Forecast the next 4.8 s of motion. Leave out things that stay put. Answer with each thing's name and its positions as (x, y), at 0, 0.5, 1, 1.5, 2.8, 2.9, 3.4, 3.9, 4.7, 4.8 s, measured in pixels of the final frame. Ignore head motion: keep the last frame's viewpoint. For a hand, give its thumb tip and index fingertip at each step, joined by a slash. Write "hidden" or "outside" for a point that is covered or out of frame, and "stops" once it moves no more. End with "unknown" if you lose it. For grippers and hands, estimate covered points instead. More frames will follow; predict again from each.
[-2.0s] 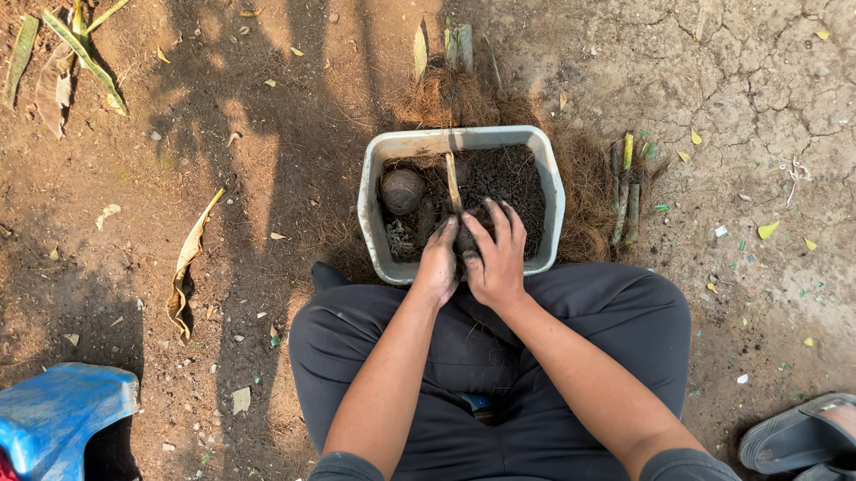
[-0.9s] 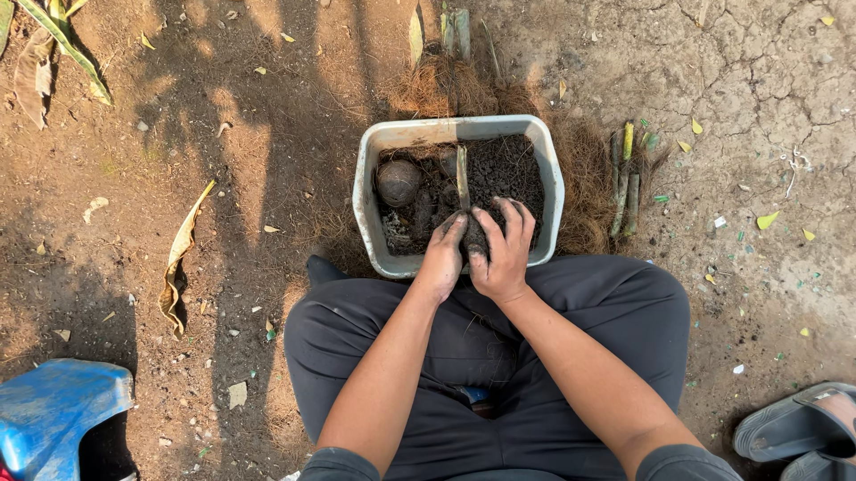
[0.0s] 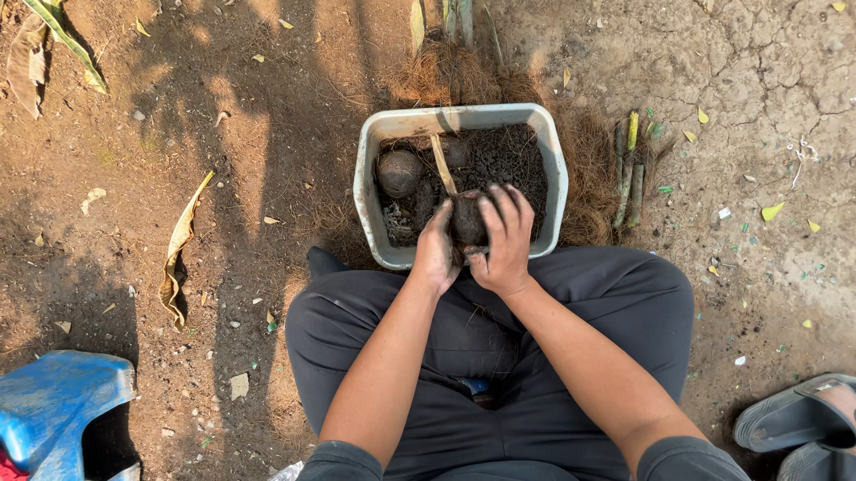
soil ball with a green leaf cutting: (467, 219) (474, 230) (477, 228) (470, 224) (476, 214) (478, 214) (464, 203) (482, 208) (490, 210) (488, 200)
left hand: (448, 205)/(471, 199) (462, 212)/(482, 208) (465, 216)/(483, 211) (454, 212)/(462, 208) (478, 226)/(468, 209) (481, 232)/(467, 213) (454, 211)/(449, 190) (480, 228)/(448, 187) stops
right hand: (468, 246)/(482, 197) (469, 237)/(478, 209) (477, 229)/(481, 203) (462, 241)/(473, 204) (503, 191)/(477, 194) (503, 189)/(477, 199) (491, 187)/(475, 184) (486, 179)/(478, 194) (483, 178)/(485, 182) (493, 175)/(483, 177)

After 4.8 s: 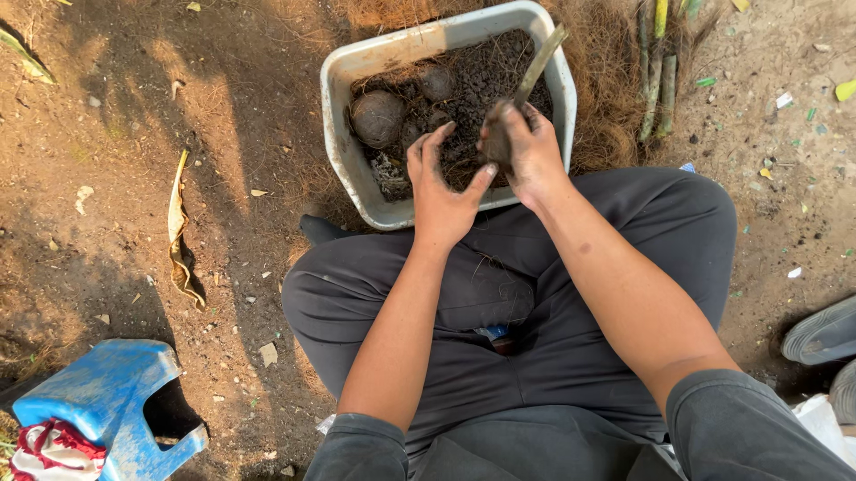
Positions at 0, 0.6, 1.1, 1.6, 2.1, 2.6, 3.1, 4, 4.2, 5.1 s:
soil ball with a green leaf cutting: (499, 136) (498, 148) (488, 152) (489, 144) (500, 149) (506, 144) (502, 140) (500, 142) (487, 123) (491, 122)
left hand: (486, 171)/(446, 128) (488, 173)/(446, 124) (491, 174)/(432, 120) (492, 172)/(430, 118) (501, 180)/(448, 122) (500, 177)/(451, 121) (490, 168)/(444, 120) (492, 173)/(441, 117) (476, 158)/(428, 117) (477, 161)/(460, 134)
right hand: (501, 106)/(491, 109) (489, 115)/(499, 115) (487, 123)/(496, 128) (495, 107)/(486, 108) (509, 90)/(498, 119) (505, 110)/(510, 106) (506, 100)/(496, 106) (516, 94)/(502, 106) (487, 121)/(488, 93) (481, 138)/(486, 100)

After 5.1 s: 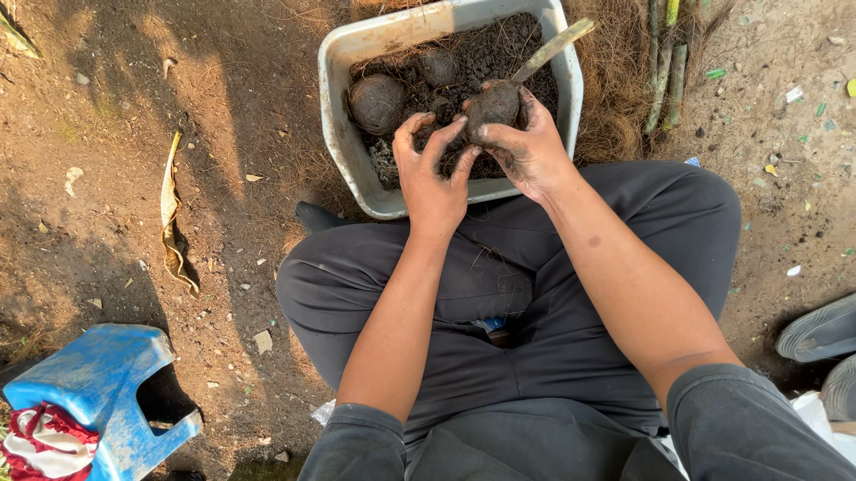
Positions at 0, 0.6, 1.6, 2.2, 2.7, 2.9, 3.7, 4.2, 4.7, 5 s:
soil ball with a green leaf cutting: (494, 112) (498, 114) (508, 132) (506, 121) (516, 128) (519, 126) (498, 130) (515, 140) (503, 140) (501, 137)
left hand: (478, 152)/(462, 124) (488, 158)/(461, 128) (499, 165)/(461, 118) (502, 166)/(455, 110) (506, 167)/(452, 109) (509, 166)/(459, 109) (506, 165)/(452, 107) (515, 168)/(465, 110) (505, 166)/(457, 109) (499, 163)/(452, 110)
right hand: (484, 129)/(489, 90) (480, 132)/(487, 88) (507, 108)/(500, 87) (506, 105)/(507, 91) (502, 116)/(510, 102) (500, 112)/(510, 102) (512, 101)/(502, 107) (508, 102)/(514, 106) (499, 111)/(503, 112) (493, 117)/(494, 111)

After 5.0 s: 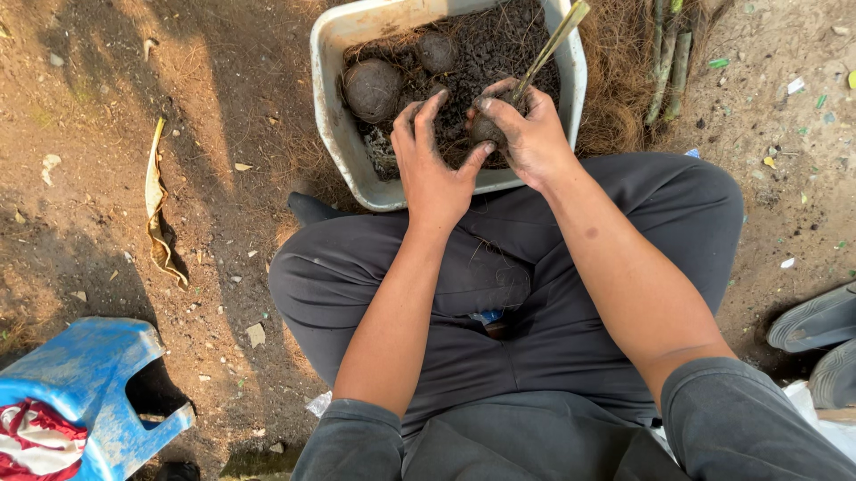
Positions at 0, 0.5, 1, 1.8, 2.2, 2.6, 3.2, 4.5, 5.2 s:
soil ball with a green leaf cutting: (492, 123) (494, 110) (492, 114) (484, 114) (506, 127) (496, 115) (505, 135) (508, 257) (503, 302)
left hand: (491, 150)/(442, 95) (481, 141)/(448, 103) (475, 139)/(461, 118) (472, 133)/(452, 109) (491, 145)/(453, 100) (480, 142)/(449, 104) (497, 173)/(456, 123) (436, 283)/(447, 216) (436, 255)/(487, 215)
right hand: (485, 102)/(485, 96) (490, 107)/(485, 79) (503, 89)/(487, 81) (497, 96)/(487, 94) (497, 96)/(502, 90) (508, 80)/(487, 83) (531, 122)/(511, 81) (531, 259)/(523, 249) (498, 346)/(482, 313)

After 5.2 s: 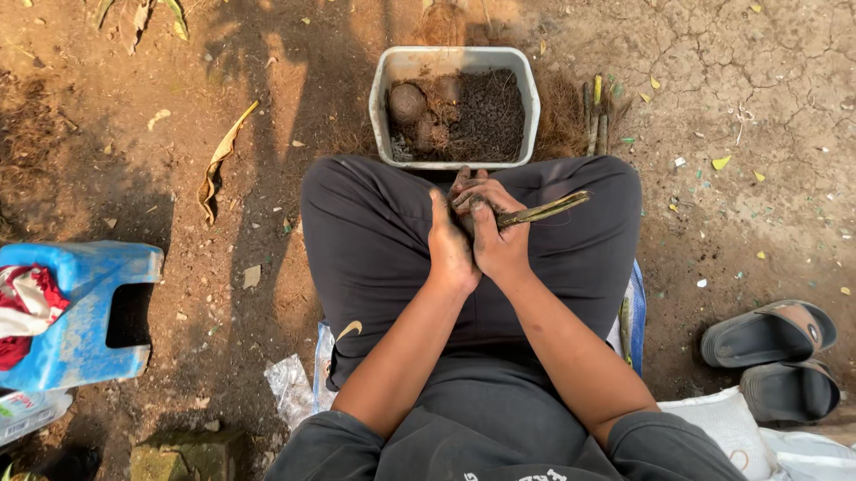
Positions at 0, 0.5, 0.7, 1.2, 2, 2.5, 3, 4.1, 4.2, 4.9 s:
soil ball with a green leaf cutting: (475, 216) (467, 225) (474, 219) (462, 204) (447, 205) (440, 197) (458, 204) (473, 212) stops
left hand: (432, 192)/(470, 170) (427, 195)/(479, 182) (427, 189)/(483, 173) (429, 182)/(471, 178) (425, 180)/(445, 186) (417, 175)/(441, 177) (423, 180)/(462, 169) (422, 177)/(458, 157) (424, 175)/(460, 161) (436, 192)/(472, 177)
right hand: (469, 202)/(460, 204) (453, 229)/(460, 218) (464, 214)/(466, 212) (458, 205)/(464, 181) (500, 195)/(494, 171) (535, 179)/(524, 157) (464, 191)/(463, 172) (471, 190)/(466, 195) (480, 181)/(469, 184) (469, 199)/(474, 200)

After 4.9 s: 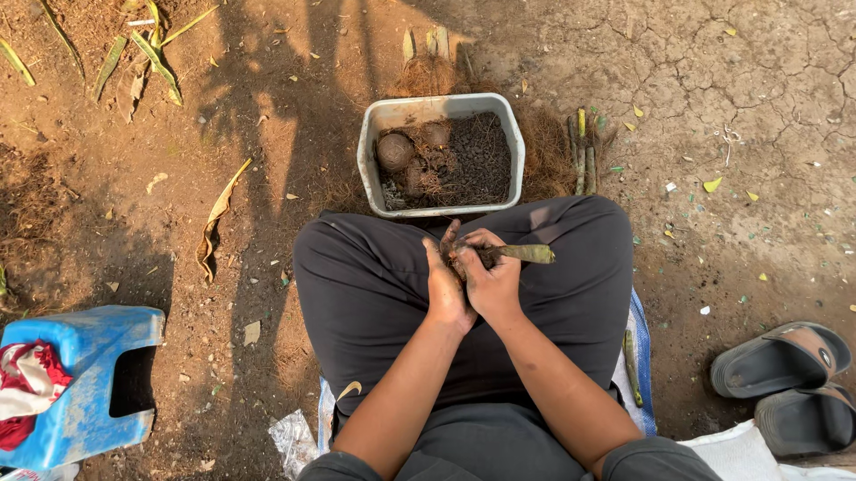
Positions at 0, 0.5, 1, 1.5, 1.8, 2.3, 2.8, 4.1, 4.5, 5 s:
soil ball with a green leaf cutting: (464, 261) (460, 271) (459, 278) (456, 278) (451, 282) (450, 272) (462, 282) (445, 272) (446, 268) (444, 275)
left hand: (424, 241)/(460, 222) (402, 245)/(443, 224) (391, 250)/(436, 223) (374, 246)/(420, 219) (389, 250)/(443, 225) (393, 248)/(442, 221) (399, 250)/(446, 224) (384, 255)/(434, 224) (382, 253)/(429, 222) (373, 254)/(422, 221)
right hand: (456, 248)/(461, 249) (450, 261)/(457, 260) (459, 268)/(457, 268) (445, 290)/(449, 256) (448, 291)/(452, 277) (447, 288)/(449, 255) (452, 265)/(456, 270) (431, 289)/(437, 267) (433, 278)/(439, 258) (428, 278)/(444, 278)

